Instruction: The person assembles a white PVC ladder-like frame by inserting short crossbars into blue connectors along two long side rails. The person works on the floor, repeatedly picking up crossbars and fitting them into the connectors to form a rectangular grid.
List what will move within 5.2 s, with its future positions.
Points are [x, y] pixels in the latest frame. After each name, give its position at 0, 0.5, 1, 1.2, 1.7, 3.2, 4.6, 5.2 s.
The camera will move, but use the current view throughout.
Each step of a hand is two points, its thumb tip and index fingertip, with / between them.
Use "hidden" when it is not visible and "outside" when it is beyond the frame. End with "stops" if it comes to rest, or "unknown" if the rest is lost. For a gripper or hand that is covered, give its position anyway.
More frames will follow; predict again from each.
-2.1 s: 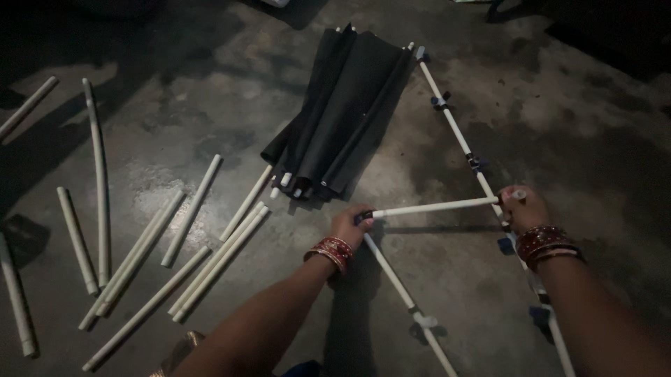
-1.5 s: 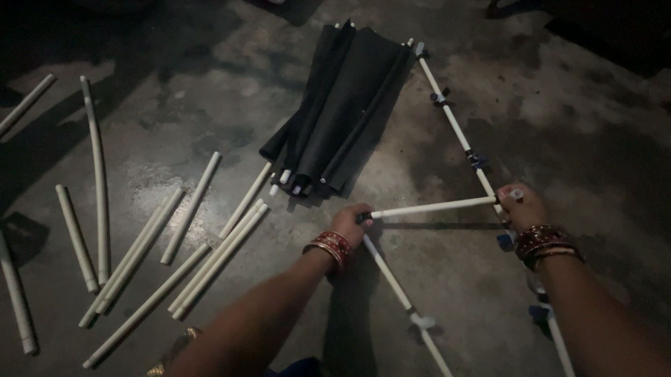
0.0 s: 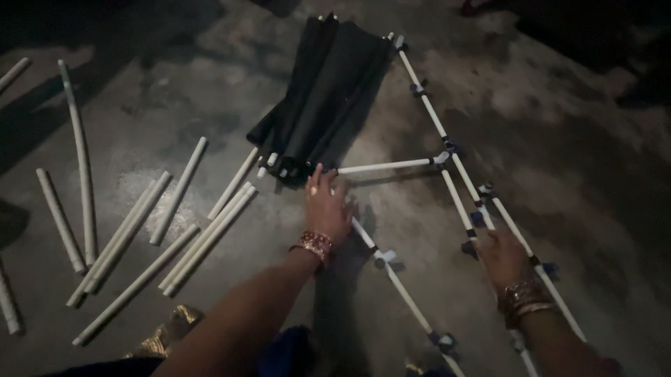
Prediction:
white PVC ladder frame with connectors: [461, 215] [461, 214] [461, 202] [464, 201] [463, 204] [459, 205] stops
short white PVC crossbar: [204, 237] [204, 237] [204, 237] [204, 237] [204, 237] [204, 237] [394, 242] [436, 257]
white PVC rail tube: [410, 301] [406, 302] [400, 303] [402, 305] [401, 305] [403, 330] [418, 324] [418, 324]
left hand: [349, 207]/[342, 184] [379, 267]/[397, 257] [372, 267]/[382, 258] [373, 270]/[386, 260] [373, 275]/[386, 262] [367, 291]/[379, 272] [393, 244]/[409, 230] [422, 272]/[434, 251]
right hand: [474, 243]/[490, 230] [483, 265]/[483, 250] [481, 251]/[481, 235] [484, 224]/[479, 248] [489, 236]/[479, 247] [483, 253]/[490, 230] [489, 248]/[494, 229] [480, 224]/[477, 224]

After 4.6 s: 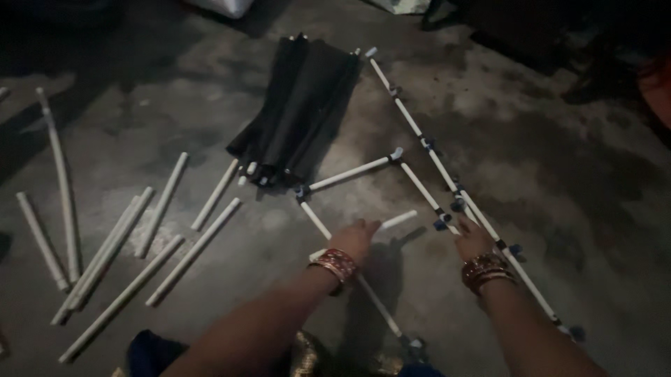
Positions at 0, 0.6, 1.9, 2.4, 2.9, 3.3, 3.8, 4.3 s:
short white PVC crossbar: [365, 235] [407, 245] [406, 234] [397, 241] [399, 248] [399, 250] [401, 245] [403, 244]
white PVC rail tube: [377, 304] [377, 304] [377, 304] [382, 304] [376, 321] [375, 321] [377, 316] [380, 310]
left hand: [364, 237]/[378, 223] [394, 262]/[405, 242] [404, 235]/[409, 230] [343, 262]/[343, 247] [349, 269]/[345, 256] [354, 263]/[347, 253] [347, 251]/[345, 246] [356, 260]/[358, 250]
right hand: [458, 237]/[462, 218] [448, 215]/[447, 216] [439, 221]/[449, 214] [384, 252]/[370, 244] [383, 260]/[379, 257] [379, 266]/[382, 259] [373, 269]/[384, 256] [379, 264]/[387, 253]

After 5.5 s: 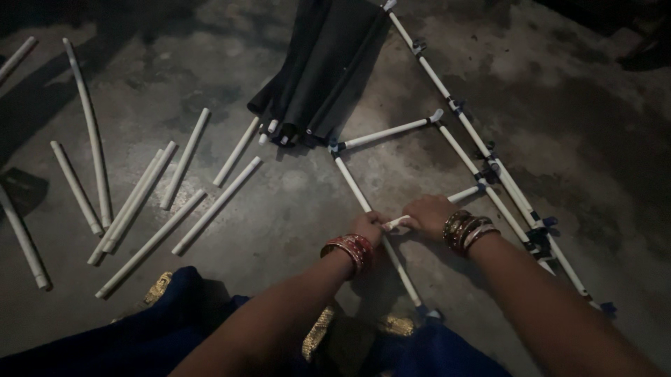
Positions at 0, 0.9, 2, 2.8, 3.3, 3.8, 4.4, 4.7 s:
white PVC ladder frame with connectors: [468, 162] [476, 162] [484, 148] [492, 109] [477, 122] [469, 135] [471, 132] [466, 129]
short white PVC crossbar: [433, 207] [441, 207] [439, 209] [433, 152] [428, 166] [427, 187] [431, 192] [425, 188]
white PVC rail tube: [403, 272] [408, 271] [402, 274] [385, 212] [384, 223] [388, 241] [388, 236] [384, 233]
left hand: [388, 225]/[387, 223] [398, 225]/[396, 216] [385, 230]/[381, 223] [373, 160]/[367, 143] [374, 174]/[364, 153] [367, 182]/[359, 180] [335, 115]/[334, 110] [341, 120]/[338, 111]
right hand: [401, 221]/[410, 220] [403, 224]/[412, 220] [501, 171]/[504, 184] [499, 186]/[500, 186] [497, 184]/[501, 187] [448, 165]/[452, 159] [371, 123]/[362, 114] [361, 117]/[359, 113]

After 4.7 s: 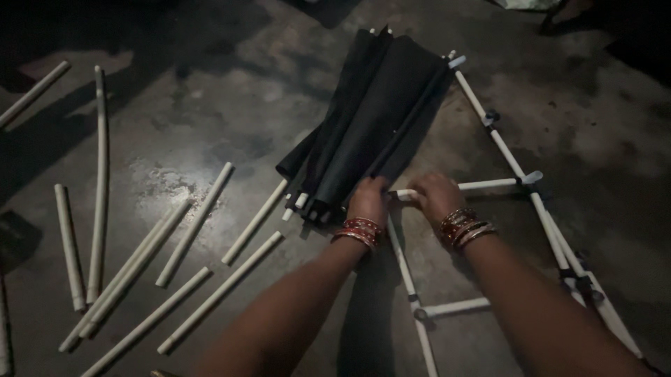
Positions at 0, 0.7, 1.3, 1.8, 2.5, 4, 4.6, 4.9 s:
white PVC ladder frame with connectors: [553, 239] [553, 244] [582, 266] [518, 285] [500, 298] [569, 240] [528, 246] [539, 250]
short white PVC crossbar: [488, 303] [492, 312] [510, 342] [527, 365] [510, 376] [483, 298] [458, 272] [468, 271]
white PVC rail tube: [427, 351] [424, 359] outside outside outside outside outside outside
left hand: [387, 196]/[385, 184] [389, 200]/[386, 191] [409, 192]/[409, 189] [419, 204]/[424, 206] [396, 220]/[379, 199] [393, 243]/[391, 234] [390, 227]/[383, 207] [386, 254]/[385, 230]
right hand: [412, 195]/[410, 189] [411, 199]/[410, 192] [419, 206]/[422, 193] [625, 165]/[604, 170] [589, 181]/[572, 198] [568, 250]/[563, 256] [468, 272]/[476, 268] outside/[413, 376]

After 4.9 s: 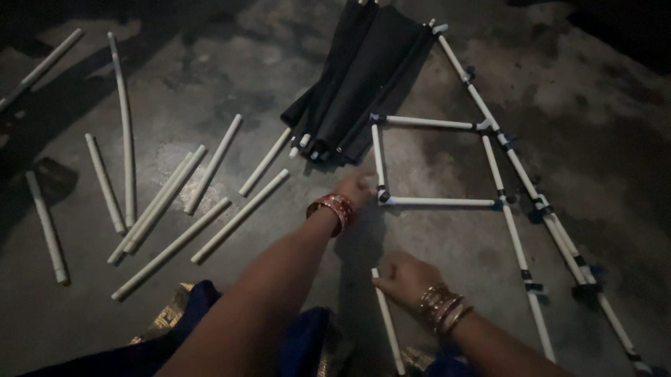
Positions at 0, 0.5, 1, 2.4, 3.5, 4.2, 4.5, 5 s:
white PVC ladder frame with connectors: [497, 178] [495, 177] [495, 181] [507, 207] [511, 216] [515, 220] [517, 220] [525, 220]
short white PVC crossbar: [440, 202] [438, 200] [442, 204] [444, 192] [447, 195] [448, 192] [451, 192] [458, 189]
white PVC rail tube: [388, 320] [395, 260] [391, 248] [391, 233] [393, 240] [401, 238] [404, 237] [418, 235]
white PVC tube with blue connector: hidden hidden hidden [460, 366] [439, 322] [414, 316] [417, 317] [434, 315]
left hand: [371, 192]/[370, 173] [370, 191]/[374, 176] [380, 193]/[384, 190] [380, 177]/[389, 174] [394, 205]/[392, 189] [398, 200]/[396, 184] [401, 197]/[399, 183] [406, 192]/[407, 180]
right hand: [376, 285]/[394, 280] [393, 224]/[390, 226] [392, 219]/[388, 223] [486, 299]/[487, 296] [444, 280]/[446, 277] [417, 276]/[413, 278] [425, 276]/[420, 276] [439, 276]/[434, 277]

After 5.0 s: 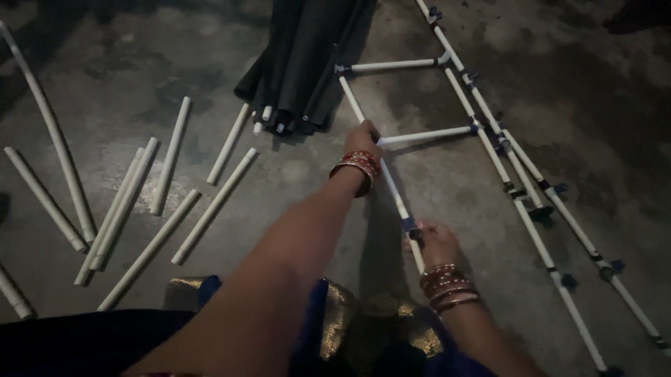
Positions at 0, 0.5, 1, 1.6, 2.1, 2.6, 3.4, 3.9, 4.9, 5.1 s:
white PVC ladder frame with connectors: [493, 155] [491, 144] [493, 148] [500, 152] [500, 153] [500, 153] [501, 155] [498, 142] [503, 140] [503, 140]
short white PVC crossbar: [426, 135] [425, 131] [421, 134] [428, 139] [424, 135] [424, 134] [426, 136] [424, 127] [441, 136] [441, 136]
short white PVC crossbar: [215, 205] [215, 205] [215, 205] [215, 205] [215, 205] [215, 205] [215, 205] [215, 205] [208, 213] [242, 198]
white PVC rail tube: [393, 188] [398, 184] [390, 191] [395, 196] [389, 185] [391, 182] [396, 184] [391, 175] hidden hidden
white PVC tube with blue connector: [419, 262] [449, 266] [431, 271] [436, 274] [440, 277] [444, 273] [451, 268] [443, 261] hidden hidden
white PVC tube with dark connector: hidden hidden hidden [518, 358] [509, 348] [494, 353] [517, 357] [496, 342] hidden hidden
left hand: [375, 147]/[374, 135] [379, 151]/[377, 143] [374, 163]/[376, 149] [384, 159]/[375, 140] [451, 275]/[454, 268] [450, 268]/[453, 263] [461, 259]/[460, 256] [433, 217]/[442, 212] [231, 176]/[229, 166] [271, 170]/[275, 160]
right hand: [419, 224]/[414, 226] [434, 203]/[427, 206] [499, 290]/[500, 284] [480, 311]/[484, 306] [468, 317]/[472, 307] [467, 317]/[473, 315] [468, 298]/[474, 301] [455, 238]/[456, 240] [347, 156]/[344, 157] [367, 158]/[365, 161]

